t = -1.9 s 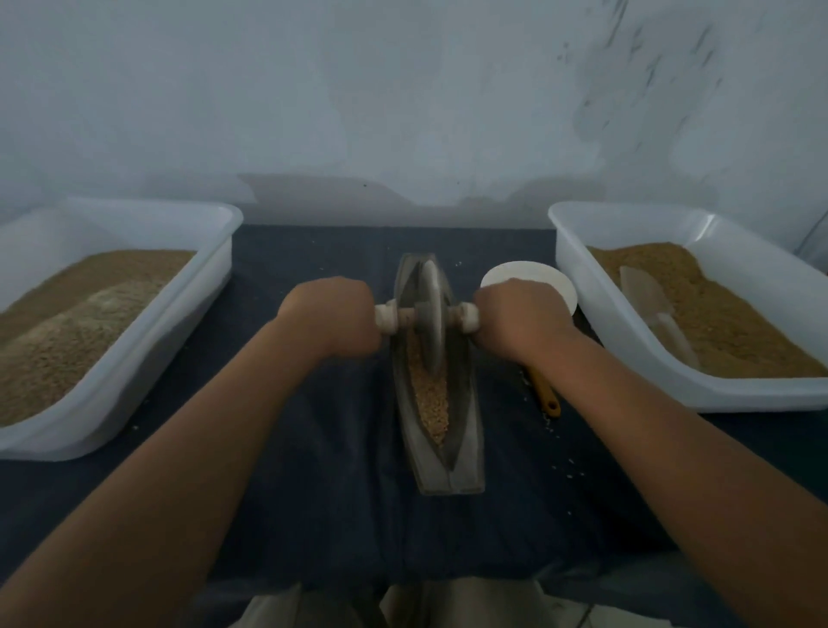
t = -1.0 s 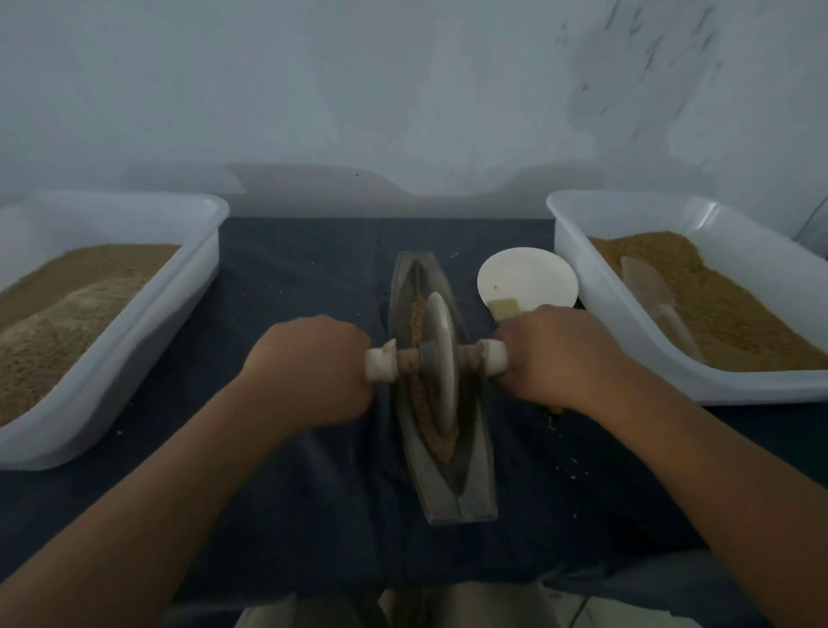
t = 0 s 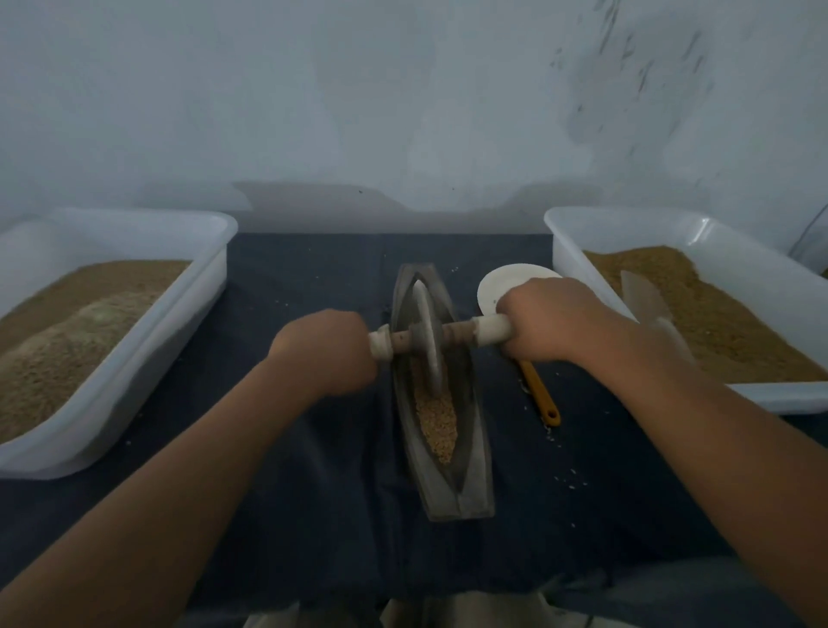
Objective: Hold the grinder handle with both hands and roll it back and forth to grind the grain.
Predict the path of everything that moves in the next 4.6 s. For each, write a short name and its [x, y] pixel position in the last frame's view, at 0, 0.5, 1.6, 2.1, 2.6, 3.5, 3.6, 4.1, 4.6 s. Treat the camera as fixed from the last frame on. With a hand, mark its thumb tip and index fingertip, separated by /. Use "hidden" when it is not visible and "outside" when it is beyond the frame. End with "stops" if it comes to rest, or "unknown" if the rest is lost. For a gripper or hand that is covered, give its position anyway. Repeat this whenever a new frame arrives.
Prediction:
metal grinding wheel with wooden handle: [427, 337] [438, 355] [439, 359] [422, 314] [423, 303] [440, 372] [436, 354] [433, 366] [422, 344]
left hand: [363, 362]/[348, 360] [366, 371]/[351, 369] [365, 379]/[347, 375] [371, 336]/[354, 334] [377, 323]/[354, 316] [362, 388]/[343, 383] [370, 367]/[349, 363] [362, 382]/[343, 380] [361, 368]/[344, 369]
right hand: [506, 340]/[517, 337] [497, 362]/[513, 361] [494, 370]/[516, 368] [477, 316]/[495, 314] [474, 311]/[489, 307] [500, 398]/[518, 399] [492, 381]/[510, 380] [487, 375]/[511, 376] [474, 350]/[491, 349]

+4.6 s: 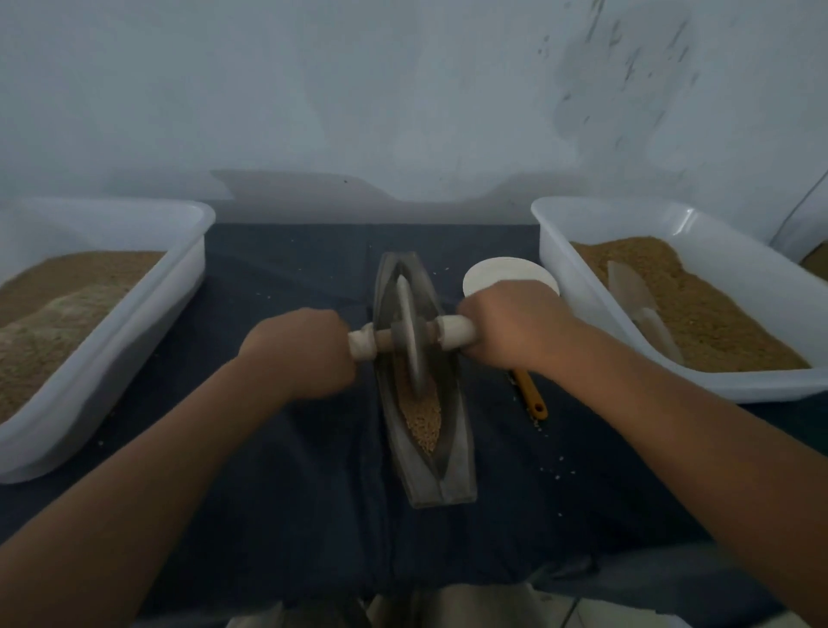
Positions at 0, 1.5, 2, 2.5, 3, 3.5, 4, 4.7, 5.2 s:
metal grinding wheel with wooden handle: [409, 337] [411, 296] [412, 330] [429, 357] [419, 351] [422, 329] [409, 299] [425, 332] [410, 290]
left hand: [346, 361]/[328, 363] [353, 314]/[333, 308] [348, 354]/[324, 354] [346, 371]/[323, 369] [339, 382]/[320, 380] [352, 343]/[333, 340] [354, 322]/[335, 322] [353, 349]/[332, 348] [356, 305]/[337, 304]
right hand: [461, 342]/[479, 341] [476, 308]/[484, 309] [480, 327]/[496, 332] [493, 380]/[503, 376] [491, 366]/[505, 365] [478, 340]/[494, 342] [474, 300]/[480, 304] [485, 336]/[492, 341] [466, 299]/[479, 302]

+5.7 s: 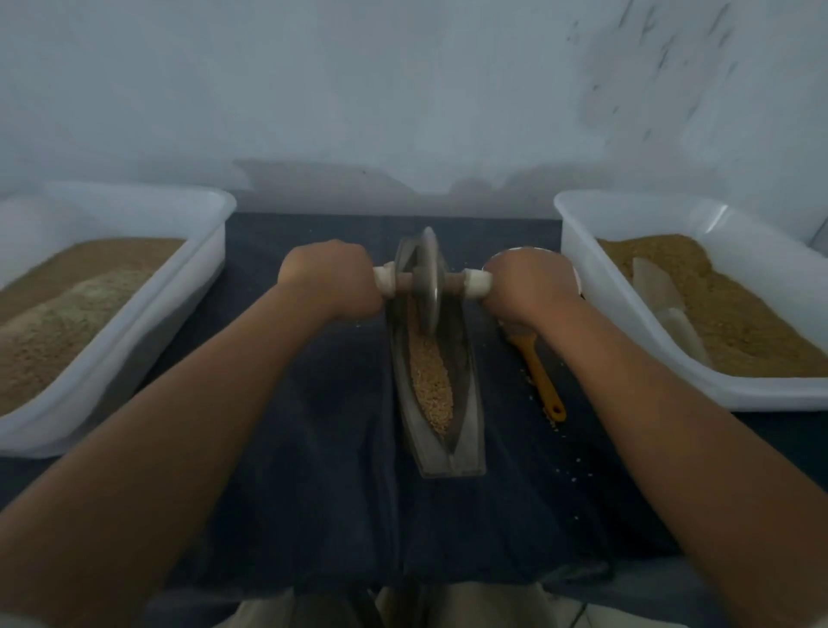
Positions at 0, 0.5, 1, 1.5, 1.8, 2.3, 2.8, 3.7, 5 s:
metal grinding wheel with wooden handle: [427, 282] [429, 298] [437, 338] [432, 329] [431, 294] [437, 318] [433, 359] [434, 302] [424, 282]
left hand: [374, 296]/[356, 294] [373, 314]/[348, 309] [366, 354]/[345, 348] [365, 346]/[346, 346] [376, 307]/[358, 300] [373, 327]/[353, 321] [358, 380]/[334, 380] [368, 312]/[358, 310] [371, 299]/[359, 296]
right hand: [489, 296]/[498, 299] [496, 311]/[507, 314] [505, 365]/[516, 364] [488, 339]/[494, 335] [483, 308]/[494, 312] [490, 337]/[502, 341] [503, 368]/[521, 369] [495, 315]/[502, 317] [469, 287]/[480, 296]

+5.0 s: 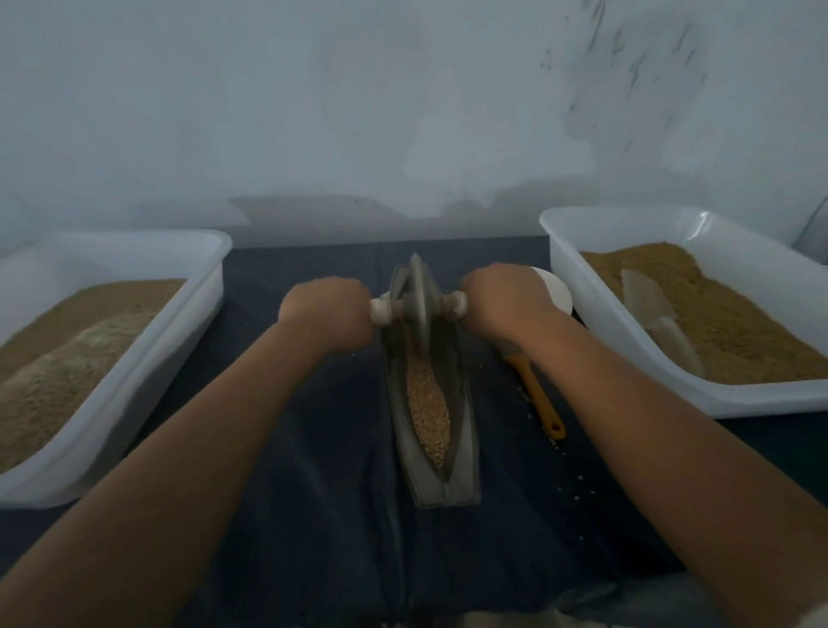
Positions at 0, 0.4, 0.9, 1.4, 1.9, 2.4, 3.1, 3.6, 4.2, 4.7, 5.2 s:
metal grinding wheel with wooden handle: [418, 307] [429, 339] [436, 402] [438, 394] [430, 356] [427, 322] [432, 352] [425, 336] [427, 340] [425, 316] [420, 318]
left hand: [367, 327]/[354, 325] [365, 354]/[351, 353] [353, 433]/[333, 427] [352, 421]/[339, 417] [361, 378]/[347, 376] [370, 341]/[353, 337] [363, 365]/[348, 363] [364, 355]/[349, 354] [361, 359]/[349, 355] [368, 331]/[353, 326] [361, 342]/[347, 339]
right hand: [462, 309]/[473, 317] [478, 355]/[491, 362] [502, 409]/[520, 414] [506, 409]/[518, 412] [491, 372]/[501, 376] [477, 326]/[488, 334] [491, 373]/[502, 379] [481, 333]/[492, 342] [484, 347]/[495, 354] [476, 322]/[490, 328] [480, 318]/[493, 323]

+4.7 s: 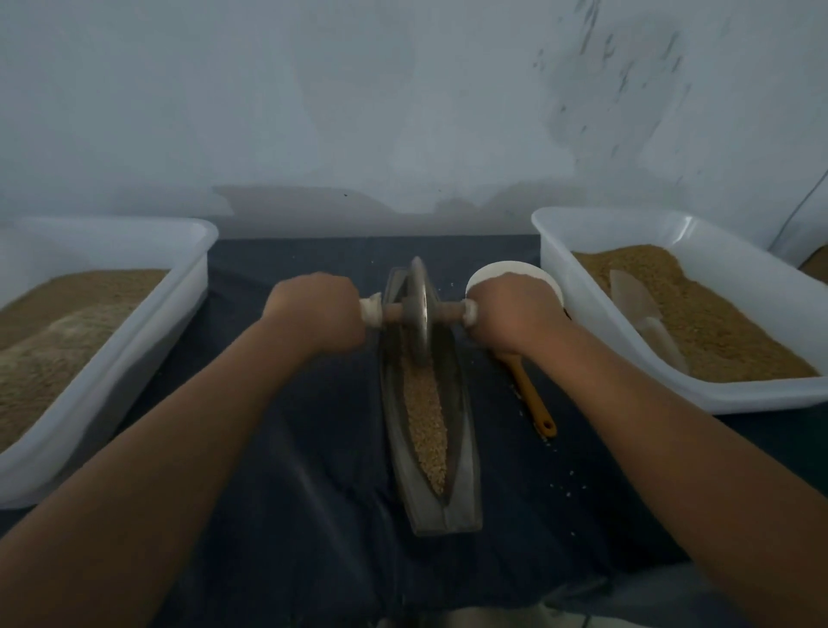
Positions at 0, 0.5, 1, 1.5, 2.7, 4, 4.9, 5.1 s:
metal grinding wheel with wooden handle: [418, 312] [413, 313] [428, 347] [431, 382] [425, 342] [420, 308] [427, 361] [416, 315]
left hand: [359, 326]/[344, 320] [352, 337]/[338, 334] [353, 365]/[333, 359] [342, 408]/[324, 402] [358, 358]/[336, 355] [363, 324]/[344, 318] [351, 381]/[329, 380] [356, 332]/[337, 332]
right hand: [468, 318]/[482, 325] [472, 315]/[486, 320] [486, 362]/[498, 370] [498, 403]/[510, 401] [483, 355]/[494, 359] [476, 320]/[489, 328] [486, 375]/[500, 378] [477, 315]/[485, 322]

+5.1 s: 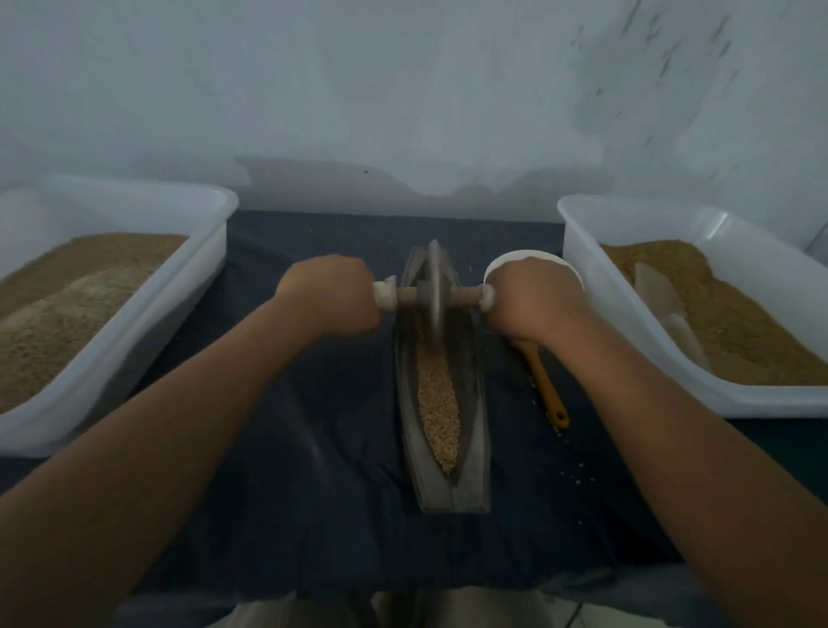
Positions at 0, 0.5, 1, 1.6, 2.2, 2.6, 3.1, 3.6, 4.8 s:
metal grinding wheel with wooden handle: [433, 297] [438, 294] [444, 301] [432, 307] [436, 299] [444, 354] [454, 378] [455, 369] [449, 369]
left hand: [371, 310]/[353, 309] [373, 307]/[355, 300] [377, 310]/[359, 299] [370, 325]/[350, 323] [378, 319]/[355, 313] [359, 372]/[339, 367] [353, 392]/[334, 383] [355, 384]/[342, 377] [353, 388]/[334, 381]
right hand: [495, 300]/[503, 308] [492, 307]/[506, 317] [492, 321]/[505, 331] [493, 309]/[506, 317] [486, 304]/[503, 315] [503, 384]/[520, 386] [516, 413]/[525, 409] [515, 405]/[525, 404] [520, 400]/[533, 398]

